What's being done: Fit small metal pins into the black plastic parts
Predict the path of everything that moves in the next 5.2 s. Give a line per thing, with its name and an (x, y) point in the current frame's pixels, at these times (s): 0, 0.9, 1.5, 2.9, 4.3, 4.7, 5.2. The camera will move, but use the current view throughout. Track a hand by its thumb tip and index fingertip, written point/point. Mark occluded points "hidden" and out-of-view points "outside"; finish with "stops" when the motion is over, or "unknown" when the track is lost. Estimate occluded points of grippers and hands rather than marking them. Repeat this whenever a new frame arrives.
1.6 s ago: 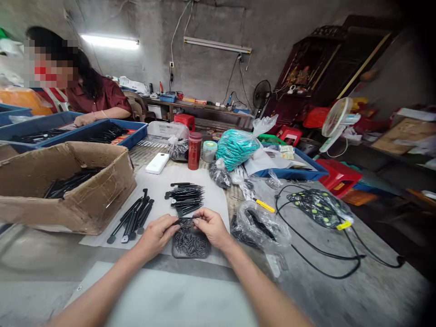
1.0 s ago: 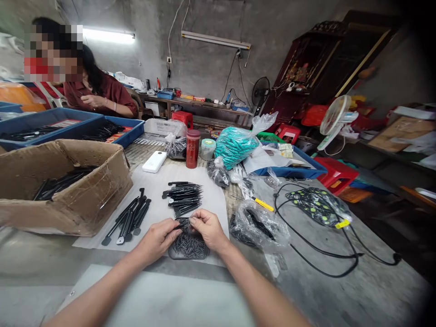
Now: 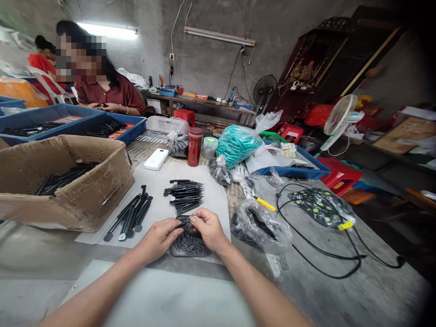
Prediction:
black plastic part: hidden hidden hidden hidden (149, 207) (164, 209) (174, 210)
left hand: (182, 229)/(180, 234) (184, 231)/(176, 243) (185, 232)/(178, 244) (177, 216)/(180, 220) (144, 213)/(144, 217) (160, 212)/(159, 218) (174, 213)/(179, 208)
right hand: (190, 217)/(192, 223) (189, 218)/(192, 223) (189, 218)/(192, 224) (200, 210)/(199, 216) (200, 212)/(199, 219) (197, 215)/(195, 222) (191, 228)/(189, 229)

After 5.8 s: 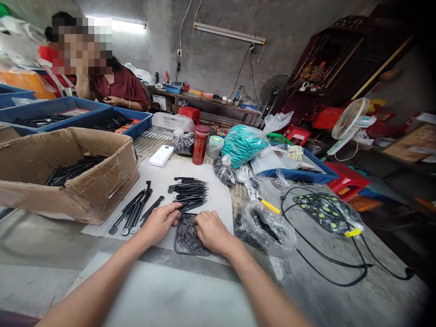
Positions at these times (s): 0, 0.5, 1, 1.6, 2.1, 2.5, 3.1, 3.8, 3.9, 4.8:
black plastic part: (180, 210) (182, 210) (182, 211) (183, 211) (188, 219) (186, 215) (185, 215) (188, 216) stops
left hand: (178, 211)/(184, 207) (180, 213)/(185, 209) (179, 214)/(186, 210) (180, 214)/(186, 210) (190, 221)/(192, 224) (190, 217)/(188, 224) (191, 218)/(190, 223) (188, 219)/(189, 224) stops
right hand: (198, 226)/(196, 227) (201, 223)/(196, 224) (196, 221)/(196, 222) (201, 219)/(198, 221) (195, 222)/(197, 228) (195, 220)/(194, 224) (194, 218)/(192, 223) (202, 213)/(202, 218) (202, 213)/(202, 218) (202, 215)/(200, 221)

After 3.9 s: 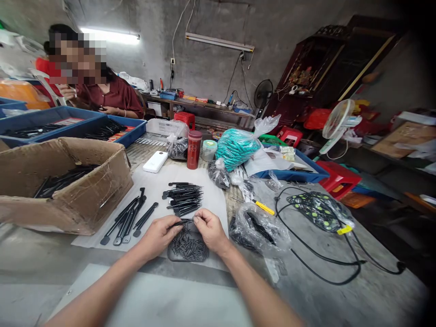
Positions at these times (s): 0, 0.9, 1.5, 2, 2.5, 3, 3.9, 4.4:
black plastic part: (182, 222) (183, 222) (182, 203) (185, 188) hidden hidden hidden hidden
black plastic part: hidden hidden hidden hidden (152, 211) (158, 214) (177, 213) (181, 218)
left hand: (182, 226)/(183, 230) (180, 226)/(182, 230) (177, 207)/(183, 209) (180, 194)/(181, 194) (149, 216)/(147, 216) (150, 221)/(154, 223) (175, 215)/(179, 218) (177, 219)/(181, 219)
right hand: (195, 218)/(196, 223) (195, 220)/(193, 226) (199, 210)/(194, 206) (199, 214)/(193, 216) (197, 217)/(193, 221) (190, 230)/(187, 231) (193, 227)/(184, 227) (192, 223)/(186, 223)

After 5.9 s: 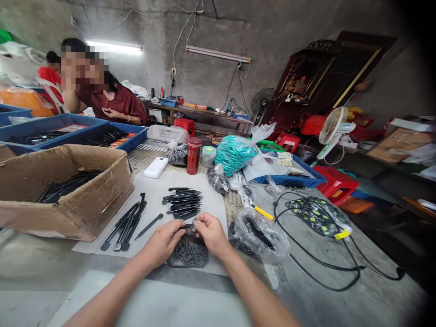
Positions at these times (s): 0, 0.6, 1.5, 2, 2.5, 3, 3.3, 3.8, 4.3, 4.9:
black plastic part: (187, 227) (187, 228) (190, 193) hidden hidden hidden hidden hidden hidden hidden
black plastic part: (149, 226) (149, 226) (153, 222) (155, 219) (161, 217) (183, 221) (185, 224) (170, 219) stops
left hand: (183, 229)/(186, 232) (184, 229)/(187, 232) (187, 196)/(189, 198) (154, 221)/(153, 224) (156, 220)/(155, 226) (179, 225)/(181, 227) (181, 228)/(187, 227) (177, 215)/(173, 211) (177, 217)/(169, 213) (177, 217)/(168, 214)
right hand: (193, 222)/(194, 224) (194, 221)/(196, 227) (201, 215)/(198, 220) (197, 229)/(194, 234) (196, 230)/(195, 234) (198, 226)/(194, 229) (197, 223)/(193, 222) (192, 229)/(191, 224) (188, 231)/(188, 226) (188, 229)/(189, 225)

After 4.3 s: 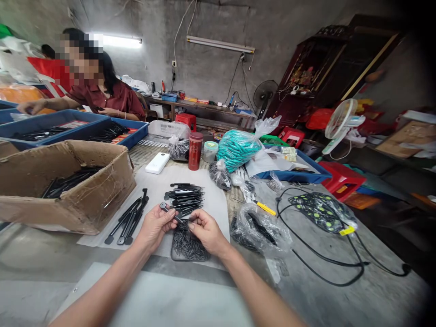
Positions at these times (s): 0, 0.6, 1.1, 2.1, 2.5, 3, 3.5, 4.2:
black plastic part: (174, 215) (175, 215) (174, 216) (182, 194) (188, 186) hidden hidden hidden
black plastic part: hidden hidden hidden hidden hidden hidden (143, 208) (162, 209)
left hand: (178, 212)/(171, 209) (178, 212)/(170, 209) (180, 214)/(169, 213) (178, 196)/(178, 200) (185, 187)/(185, 190) (149, 193)/(150, 195) (139, 214)/(138, 218) (159, 210)/(158, 213)
right hand: (189, 226)/(190, 221) (190, 224)/(191, 220) (193, 221)/(194, 216) (202, 209)/(201, 205) (202, 211)/(200, 208) (202, 212)/(199, 213) (200, 216)/(198, 219) (195, 229)/(194, 232)

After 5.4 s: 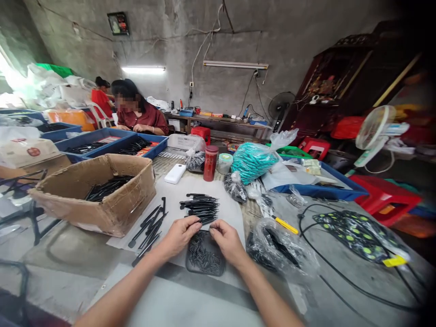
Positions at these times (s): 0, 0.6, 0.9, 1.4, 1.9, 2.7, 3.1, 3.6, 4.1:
black plastic part: (200, 226) (206, 228) (206, 229) (206, 229) (206, 230) (200, 205) (203, 197) hidden hidden
black plastic part: (162, 213) (162, 213) (162, 213) (162, 213) (162, 213) (162, 213) (162, 213) (165, 202) (179, 207)
left hand: (201, 224)/(198, 233) (205, 232)/(207, 236) (204, 232)/(206, 236) (205, 233)/(206, 239) (204, 233)/(204, 240) (200, 210)/(202, 214) (202, 203)/(204, 205) (166, 206)/(164, 208) (183, 204)/(180, 197)
right hand: (211, 229)/(209, 231) (214, 222)/(215, 227) (214, 222)/(215, 227) (214, 224)/(215, 230) (213, 223)/(214, 231) (219, 218)/(218, 228) (218, 221)/(217, 230) (214, 225)/(215, 234) (214, 227)/(213, 235)

